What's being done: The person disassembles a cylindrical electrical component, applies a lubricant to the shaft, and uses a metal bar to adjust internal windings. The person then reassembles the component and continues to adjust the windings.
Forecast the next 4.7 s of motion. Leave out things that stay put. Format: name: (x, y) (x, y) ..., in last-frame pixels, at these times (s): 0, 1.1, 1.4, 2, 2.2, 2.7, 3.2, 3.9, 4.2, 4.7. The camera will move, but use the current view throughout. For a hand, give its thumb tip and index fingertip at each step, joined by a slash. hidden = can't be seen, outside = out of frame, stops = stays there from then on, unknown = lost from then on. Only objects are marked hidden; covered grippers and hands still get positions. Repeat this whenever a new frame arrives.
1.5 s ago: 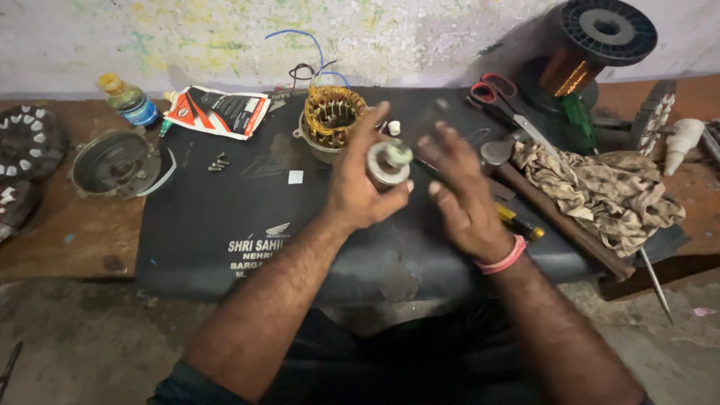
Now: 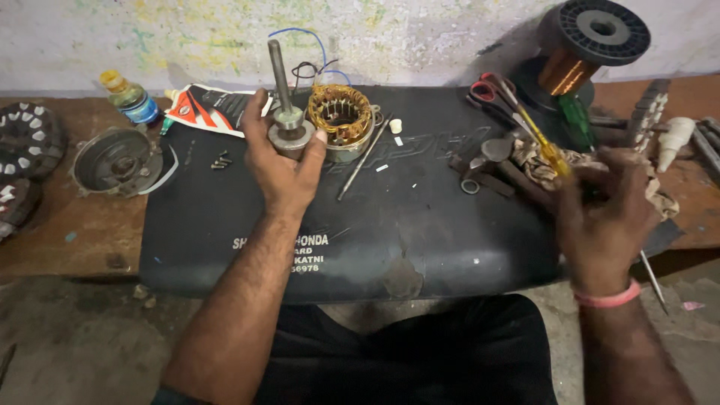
metal rotor with shaft: (289, 128) (376, 172) (408, 162) (401, 163) stops
yellow-handled screwdriver: (547, 149) (507, 154) (525, 173) stops
small metal bearing ring: (470, 187) (466, 165) (464, 158) (449, 110) (437, 118) (403, 161) (399, 161) (398, 155) stops
left hand: (317, 131)/(260, 92) (390, 191)/(375, 129) (426, 187)/(409, 117) (417, 188)/(404, 123) (418, 188)/(405, 121) (425, 194)/(409, 118) (422, 189)/(404, 125) (407, 176)/(393, 132) (407, 177)/(392, 136) (410, 177)/(395, 142)
right hand: (559, 177)/(591, 159) (474, 173)/(480, 168) (478, 150)/(479, 142) (462, 107)/(463, 100) (449, 118)/(446, 112) (423, 145)/(422, 142) (427, 146)/(419, 161) (417, 135)/(421, 155) (411, 141)/(413, 155) (411, 140)/(415, 154)

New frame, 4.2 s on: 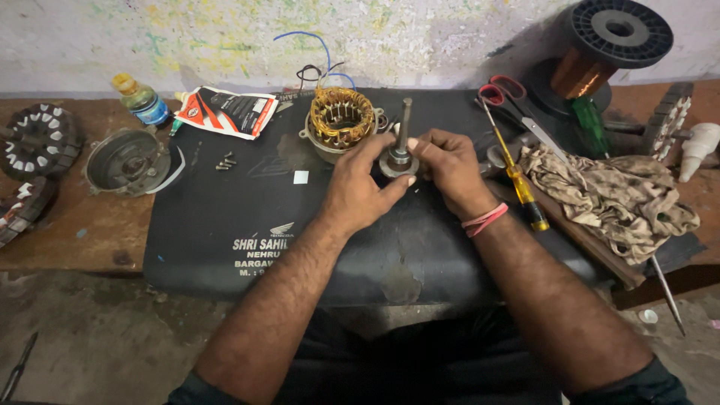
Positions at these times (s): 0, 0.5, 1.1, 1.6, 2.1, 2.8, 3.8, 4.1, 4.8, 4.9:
left hand: (408, 179)/(393, 137) (410, 179)/(396, 143) (412, 185)/(399, 143) (414, 184)/(393, 150) (412, 184)/(395, 145) (414, 187)/(397, 153) (414, 187)/(397, 143) (414, 186)/(383, 142) (408, 186)/(379, 98) (407, 187)/(373, 98)
right hand: (413, 143)/(416, 157) (413, 141)/(418, 156) (413, 142)/(412, 150) (416, 147)/(415, 151) (412, 147)/(412, 150) (418, 141)/(417, 154) (412, 154)/(419, 160) (425, 155)/(419, 144) (432, 145)/(443, 87) (410, 156)/(438, 89)

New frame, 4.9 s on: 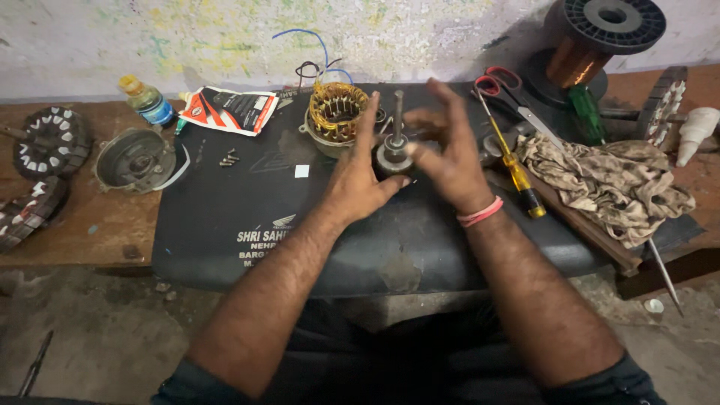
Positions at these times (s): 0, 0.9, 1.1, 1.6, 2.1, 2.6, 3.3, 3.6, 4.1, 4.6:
metal rotor with shaft: (395, 155) (389, 153) (393, 158) (239, 149) (340, 152) (350, 157) (359, 151) (352, 153) (363, 152) (363, 151)
small metal bearing ring: (396, 144) (400, 143) (403, 150) (236, 129) (314, 152) (324, 157) (337, 149) (330, 148) (340, 150) (341, 150)
left hand: (406, 181)/(369, 94) (400, 178)/(367, 101) (405, 180)/(375, 103) (250, 141)/(197, 114) (347, 164)/(298, 127) (358, 169)/(323, 125) (367, 162)/(345, 120) (366, 152)/(344, 136) (364, 166)/(338, 120) (361, 175)/(333, 118)
right hand: (407, 150)/(433, 82) (398, 159)/(420, 102) (403, 155)/(424, 106) (408, 129)/(411, 111) (373, 174)/(377, 146) (376, 179)/(374, 161) (382, 165)/(382, 149) (380, 179)/(389, 156) (390, 143)/(382, 145) (393, 142)/(383, 150)

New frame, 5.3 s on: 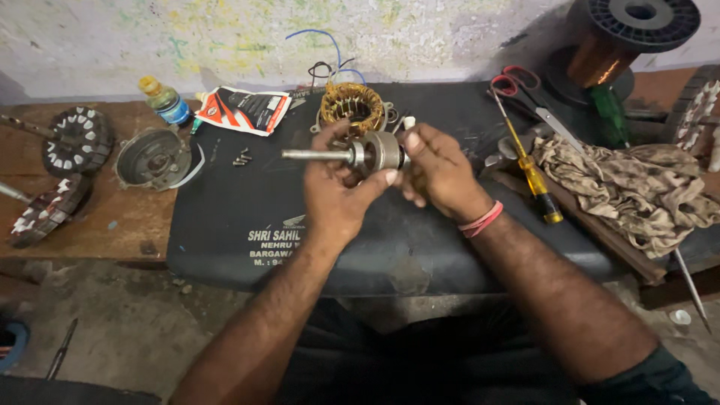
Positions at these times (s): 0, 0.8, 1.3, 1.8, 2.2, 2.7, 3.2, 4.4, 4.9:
metal rotor with shaft: (377, 153) (366, 160) (364, 162) (359, 162) (362, 162) (358, 161) (358, 160) (354, 163) (244, 154)
small metal bearing ring: (357, 154) (343, 162) (341, 163) (336, 163) (340, 161) (337, 155) (338, 155) hidden hidden
left hand: (387, 175)/(350, 127) (370, 177)/(353, 139) (367, 178)/(354, 142) (358, 175)/(353, 143) (362, 173)/(358, 144) (355, 164)/(356, 151) (354, 165)/(354, 153) (326, 149)/(353, 147) (245, 118)/(263, 136)
right hand: (413, 137)/(397, 147) (397, 158)/(393, 144) (402, 152)/(397, 143) (386, 175)/(395, 148) (384, 176)/(385, 167) (377, 177)/(383, 164) (380, 175)/(387, 168) (429, 111)/(439, 110) (410, 133)/(424, 131)

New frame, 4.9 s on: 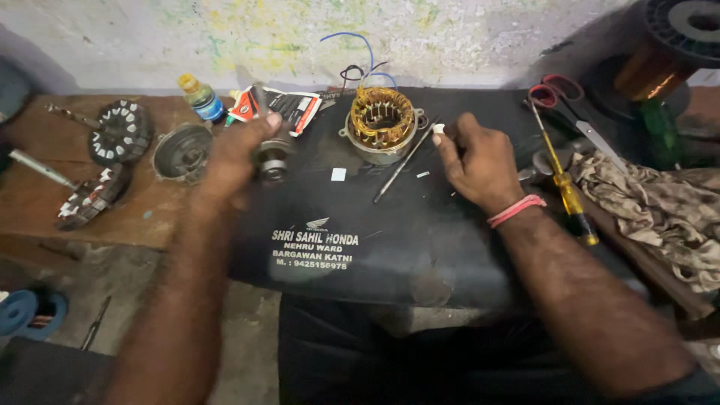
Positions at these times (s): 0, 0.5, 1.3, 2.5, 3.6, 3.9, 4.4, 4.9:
metal rotor with shaft: (271, 152) (243, 146) (240, 154) stops
stator with copper windings: (381, 121) (381, 121) (381, 121) (380, 119) (386, 122) (386, 132) (395, 127) (394, 131)
left hand: (274, 117)/(290, 135) (269, 144)/(228, 119) (358, 105)/(351, 83) (349, 82)/(354, 84) (346, 91)/(371, 93) (353, 94)/(368, 96) (372, 99)/(380, 103) (307, 84)/(302, 70)
right hand: (437, 137)/(452, 136) (435, 138)/(451, 136) (441, 136)/(455, 132) (417, 130)/(418, 107) (431, 104)/(440, 114) (423, 121)/(425, 131) (427, 103)/(435, 105) (438, 100)/(436, 103)

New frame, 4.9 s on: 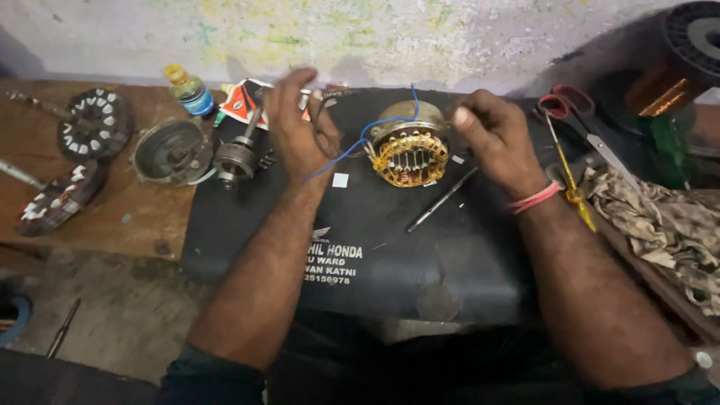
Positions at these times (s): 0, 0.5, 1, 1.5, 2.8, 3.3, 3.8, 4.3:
yellow-handled screwdriver: (573, 194) (573, 194) (573, 194) (596, 178) (573, 168) stops
dirty beige rag: (664, 236) (664, 236) (664, 236) (664, 236) (535, 179) (542, 186) (542, 186) (520, 183)
long flat metal bar: hidden hidden hidden hidden hidden hidden (377, 212) (383, 276)
left hand: (316, 88)/(311, 72) (192, 134)/(173, 118) (296, 194)/(289, 180) (299, 194)/(294, 182) (325, 221)/(323, 206) (339, 224)/(334, 215) (436, 326)/(436, 270) (357, 342)/(362, 349)
right hand: (456, 113)/(452, 115) (469, 96)/(473, 110) (535, 205)/(560, 182) (579, 173)/(604, 161) (625, 160)/(646, 132) (647, 210)/(689, 192) (437, 346)/(452, 299) (563, 209)/(555, 170)

